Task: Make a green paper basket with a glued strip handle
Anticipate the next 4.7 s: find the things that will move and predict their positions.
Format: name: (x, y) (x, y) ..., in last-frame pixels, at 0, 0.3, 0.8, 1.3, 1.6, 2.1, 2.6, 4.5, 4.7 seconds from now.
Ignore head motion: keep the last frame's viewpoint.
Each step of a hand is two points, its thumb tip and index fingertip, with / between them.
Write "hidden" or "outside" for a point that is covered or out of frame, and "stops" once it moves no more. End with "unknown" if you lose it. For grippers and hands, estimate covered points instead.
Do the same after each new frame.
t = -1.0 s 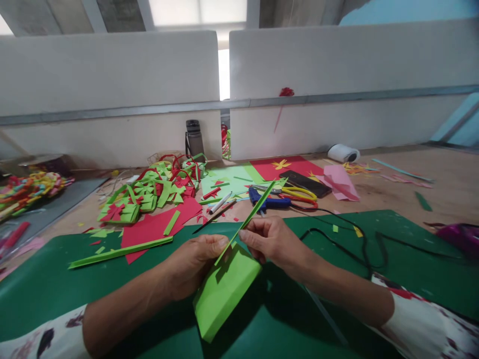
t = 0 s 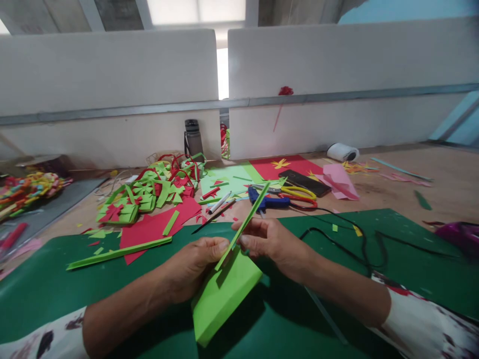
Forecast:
folded green paper basket: (225, 295) (226, 298) (205, 254) (176, 239) (171, 233) (198, 243) (208, 251) (236, 221) (237, 215)
long green paper strip: (244, 224) (252, 221) (248, 211) (231, 209) (223, 216) (232, 209) (215, 200) stops
blue hot glue gun: (266, 201) (266, 201) (266, 201) (266, 201) (266, 201) (266, 201) (266, 201) hidden (288, 225)
left hand: (235, 248)/(236, 261) (233, 243)/(231, 267) (217, 236)/(202, 249) (188, 232)/(177, 237) (186, 219)/(174, 228) (199, 226)/(198, 223) (211, 234)/(205, 227) (241, 230)/(245, 226) (237, 229)/(241, 237)
right hand: (237, 241)/(235, 233) (238, 231)/(239, 233) (258, 201)/(258, 202) (263, 191)/(262, 195) (261, 222)/(263, 227) (249, 229)/(253, 240) (275, 207)/(265, 200) unknown

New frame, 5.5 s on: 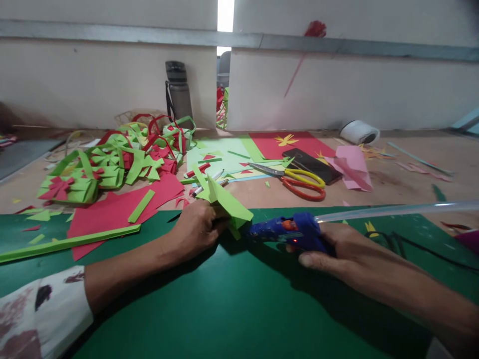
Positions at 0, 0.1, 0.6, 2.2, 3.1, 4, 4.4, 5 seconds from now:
folded green paper basket: (229, 204) (229, 204) (229, 206) (229, 205) (223, 192) (147, 181) (155, 184) (185, 218)
long green paper strip: (202, 181) (202, 181) (202, 181) (202, 181) (202, 181) (202, 181) (223, 204) (354, 123)
blue hot glue gun: (293, 231) (294, 232) (293, 236) (288, 242) hidden (391, 273) stops
left hand: (229, 224)/(236, 227) (229, 224)/(236, 226) (229, 223)/(236, 225) (231, 226)/(238, 226) (225, 214)/(235, 216) (147, 193)/(148, 205) (151, 195)/(159, 201) (181, 228)/(189, 225)
right hand: (296, 253)/(303, 254) (295, 254)/(306, 258) (292, 257)/(311, 264) (291, 259)/(296, 265) unknown

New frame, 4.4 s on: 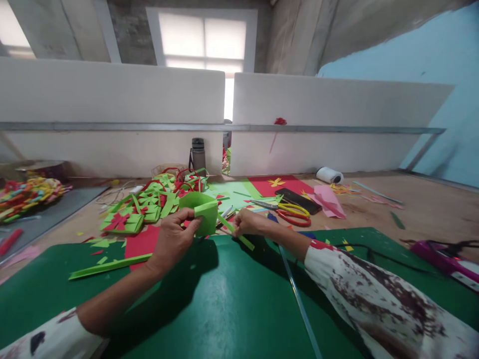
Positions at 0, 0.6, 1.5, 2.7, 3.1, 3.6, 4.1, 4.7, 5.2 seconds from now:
folded green paper basket: (201, 212) (220, 231) (228, 239) (233, 237) stops
long green paper strip: (235, 231) (291, 182) (313, 185) (293, 173) (301, 178) (306, 182) (309, 186) (306, 186) (304, 185)
left hand: (201, 218)/(202, 223) (220, 236)/(221, 237) (228, 248)/(240, 243) (234, 251)/(244, 247) (234, 253)/(244, 250) (237, 252)/(248, 247) (240, 248)/(242, 257) (242, 244)/(244, 253) (242, 243)/(242, 252)
right hand: (227, 225)/(228, 221) (259, 193)/(260, 199) (251, 220)/(251, 220) (247, 227)/(247, 219) (245, 228)/(245, 222) (244, 228)/(243, 224) stops

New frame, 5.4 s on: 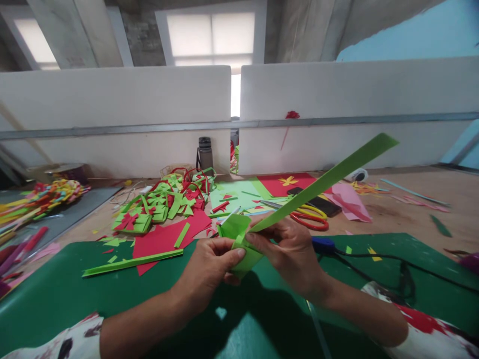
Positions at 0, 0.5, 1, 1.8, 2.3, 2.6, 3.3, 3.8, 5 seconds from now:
folded green paper basket: (240, 241) (242, 240) (239, 241) (237, 252) (233, 249) (233, 249) (232, 252) (234, 259) (231, 247)
long green paper strip: (319, 185) (317, 183) (302, 177) (328, 199) (324, 253) (320, 255) (273, 277) (260, 280) (249, 287)
left hand: (249, 250)/(250, 259) (251, 247)/(251, 256) (248, 244)/(244, 255) (247, 238)/(242, 249) (242, 233)/(242, 247) (242, 234)/(242, 248) (243, 232)/(243, 246) (246, 232)/(254, 235) (244, 231)/(246, 229)
right hand: (247, 235)/(248, 232) (249, 234)/(250, 230) (252, 229)/(248, 224) (250, 225)/(242, 225) (249, 230)/(245, 234) (250, 231)/(244, 233) (253, 237)/(242, 241) (253, 242)/(241, 244) (254, 250)/(240, 246)

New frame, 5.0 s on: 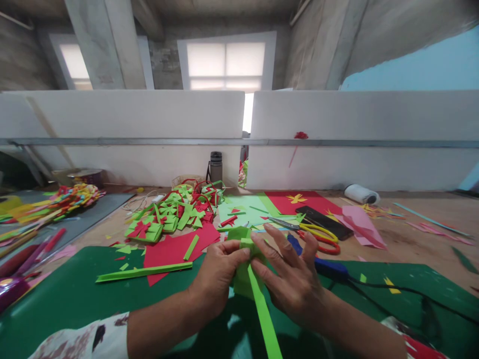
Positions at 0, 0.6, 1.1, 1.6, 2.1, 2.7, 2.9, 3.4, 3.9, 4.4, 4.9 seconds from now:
folded green paper basket: (244, 265) (243, 264) (242, 257) (241, 257) (241, 257) (241, 257) (241, 256) (243, 253) (248, 252) stops
long green paper strip: (262, 309) (260, 314) (249, 314) (247, 314) (246, 316) (242, 316) (244, 316) (237, 309) (260, 303) (258, 304) (258, 308)
left hand: (258, 250)/(259, 248) (256, 247)/(254, 250) (255, 249)/(250, 253) (254, 249)/(249, 251) (253, 252)/(248, 251) (256, 251)/(250, 255) (255, 250)/(249, 254) (249, 241)/(246, 245) (246, 232)/(251, 233) (248, 235)/(247, 234) (258, 242)/(251, 235)
right hand: (267, 270)/(252, 265) (268, 269)/(251, 265) (263, 269)/(249, 268) (263, 270)/(249, 269) (263, 271)/(248, 270) (265, 273)/(249, 272) (263, 273)/(248, 271) (265, 271)/(252, 273) (247, 269)/(259, 293) (249, 276)/(259, 294) (249, 277)/(258, 296)

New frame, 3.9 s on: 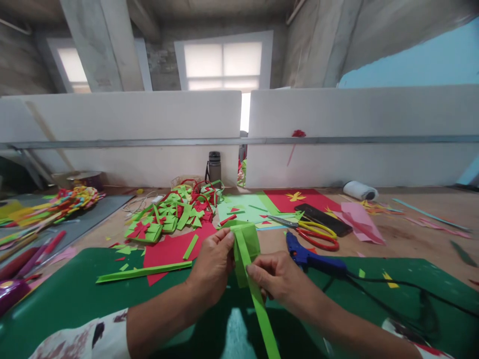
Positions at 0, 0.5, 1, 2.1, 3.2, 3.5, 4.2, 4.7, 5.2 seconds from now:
folded green paper basket: (245, 249) (247, 249) (249, 249) (240, 239) (238, 230) (238, 230) (239, 231) (240, 235) (231, 228)
long green paper strip: (257, 299) (256, 300) (256, 304) (256, 290) (261, 265) (256, 260) (255, 259) (257, 262) (254, 252)
left hand: (243, 229)/(248, 231) (245, 232)/(244, 231) (255, 239)/(248, 232) (246, 231)/(242, 226) (240, 231)/(242, 233) (242, 232)/(243, 237) (243, 234)/(244, 234) (252, 245)/(250, 248) (249, 246)/(239, 253)
right hand: (244, 266)/(257, 289) (247, 273)/(257, 290) (247, 274)/(256, 292) (251, 252)/(249, 250) (253, 259)/(261, 281) (256, 263)/(263, 284) (252, 253)/(262, 271) (252, 253)/(259, 267) (265, 235)/(272, 249)

